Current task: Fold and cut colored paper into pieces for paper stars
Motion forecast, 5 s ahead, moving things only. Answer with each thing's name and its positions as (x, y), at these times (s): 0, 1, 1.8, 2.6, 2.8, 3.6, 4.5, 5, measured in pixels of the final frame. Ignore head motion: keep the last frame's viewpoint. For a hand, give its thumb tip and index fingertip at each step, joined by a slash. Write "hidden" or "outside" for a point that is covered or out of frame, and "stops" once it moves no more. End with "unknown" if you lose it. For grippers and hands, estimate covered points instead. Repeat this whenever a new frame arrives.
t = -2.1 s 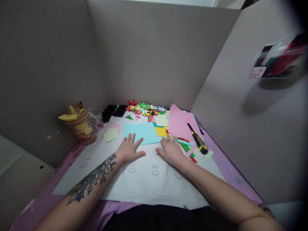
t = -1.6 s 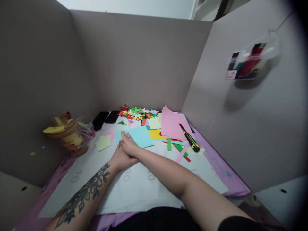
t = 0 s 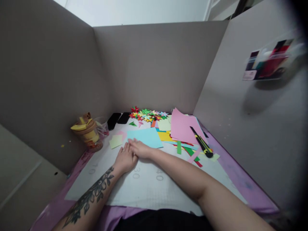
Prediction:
light blue paper sheet: (144, 138) (145, 138) (141, 139) (143, 139) (145, 138) (143, 139) (143, 139) (151, 125)
left hand: (137, 155)/(134, 144) (144, 145)/(144, 138) (135, 149)/(134, 141) (137, 148)/(136, 138) (136, 148)/(135, 139) (135, 151)/(132, 141) (135, 153)/(135, 142) (131, 142)/(117, 131)
right hand: (134, 148)/(131, 138) (157, 149)/(156, 140) (145, 143)/(145, 134) (153, 144)/(153, 135) (140, 149)/(137, 140) (152, 148)/(153, 139) (151, 157)/(150, 150) (163, 134)/(157, 129)

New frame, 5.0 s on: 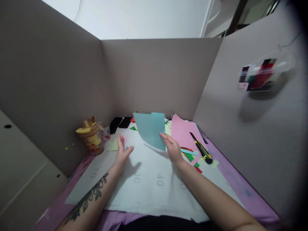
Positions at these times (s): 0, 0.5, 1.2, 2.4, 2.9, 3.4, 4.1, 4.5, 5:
light blue paper sheet: (152, 130) (141, 146) (144, 147) stops
left hand: (132, 146)/(119, 135) (137, 151)/(135, 142) (134, 160)/(142, 155) (130, 148)/(128, 151) (130, 149)/(129, 151) (130, 148)/(130, 144) (135, 153)/(144, 152) (134, 153)/(143, 153) (123, 161)/(128, 157)
right hand: (163, 139)/(158, 134) (156, 155)/(150, 144) (156, 157)/(150, 151) (159, 145)/(161, 146) (159, 145)/(159, 146) (158, 146)/(156, 141) (152, 153)/(145, 152) (154, 153)/(146, 153) (166, 156)/(159, 152)

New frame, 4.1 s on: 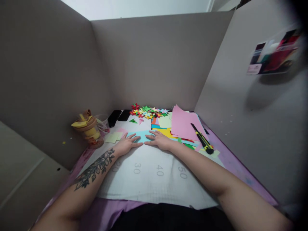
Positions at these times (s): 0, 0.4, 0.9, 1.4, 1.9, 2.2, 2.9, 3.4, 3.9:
left hand: (135, 145)/(143, 145) (134, 146)/(143, 145) (123, 153)/(128, 149) (147, 136)/(146, 130) (144, 143)/(141, 135) (140, 143)/(136, 136) (135, 143)/(129, 135) (136, 145)/(136, 139) (138, 144)/(140, 140)
right hand: (151, 145)/(145, 145) (153, 145)/(145, 145) (166, 147)/(159, 143) (143, 141)/(140, 133) (145, 143)/(143, 134) (148, 142)/(150, 134) (157, 140)/(161, 132) (155, 145)/(155, 138) (149, 145)/(148, 139)

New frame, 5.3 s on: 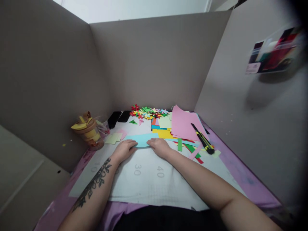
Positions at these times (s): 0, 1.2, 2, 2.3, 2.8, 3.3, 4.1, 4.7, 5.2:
left hand: (136, 149)/(138, 145) (130, 142)/(126, 146) (130, 142)/(126, 146) (129, 142)/(125, 142) (132, 145)/(140, 145) (131, 143)/(141, 145) (132, 149)/(136, 148) (123, 149)/(127, 150) (147, 145)/(145, 136)
right hand: (151, 145)/(146, 144) (157, 138)/(159, 140) (156, 138)/(159, 138) (157, 138)/(159, 136) (157, 138)/(158, 136) (158, 138)/(157, 136) (147, 148)/(146, 144) (158, 146)/(160, 142) (158, 147)/(160, 142)

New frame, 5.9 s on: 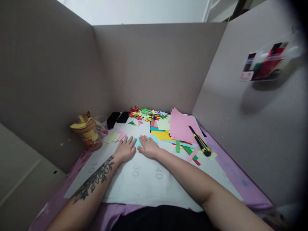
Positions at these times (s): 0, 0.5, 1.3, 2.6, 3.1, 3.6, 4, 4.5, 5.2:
light blue paper sheet: (139, 142) (143, 141) (145, 141) (141, 141) (142, 146) (144, 145) hidden hidden (144, 146)
yellow and black utility knife: hidden hidden (182, 135) (174, 145) (174, 143) (175, 143) (174, 145) (169, 149) (165, 150)
left hand: (134, 148)/(136, 140) (135, 148)/(136, 140) (143, 150)/(145, 140) (151, 153)/(152, 143) (136, 140)/(133, 132) (141, 150)/(147, 144) unknown
right hand: (137, 148)/(139, 138) (151, 144)/(154, 135) (181, 137)/(178, 131) (171, 146)/(165, 142) (170, 145)/(164, 141) (171, 145)/(164, 142) (170, 146)/(163, 144) (167, 149)/(161, 147) (166, 152)/(160, 149)

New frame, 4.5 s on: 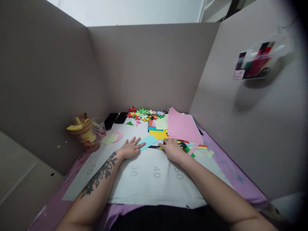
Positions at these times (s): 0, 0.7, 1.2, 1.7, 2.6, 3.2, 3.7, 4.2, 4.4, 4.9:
yellow and black utility knife: (167, 147) (162, 149) (158, 150) (151, 152) (181, 137) (185, 141) stops
right hand: (164, 148)/(159, 146) (164, 151)/(157, 148) (159, 152)/(153, 149) (152, 155)/(147, 152) (179, 137)/(176, 134) (154, 147)/(152, 135) (157, 141)/(156, 133) (151, 157)/(147, 144) (151, 157)/(148, 149) (172, 134)/(173, 129)

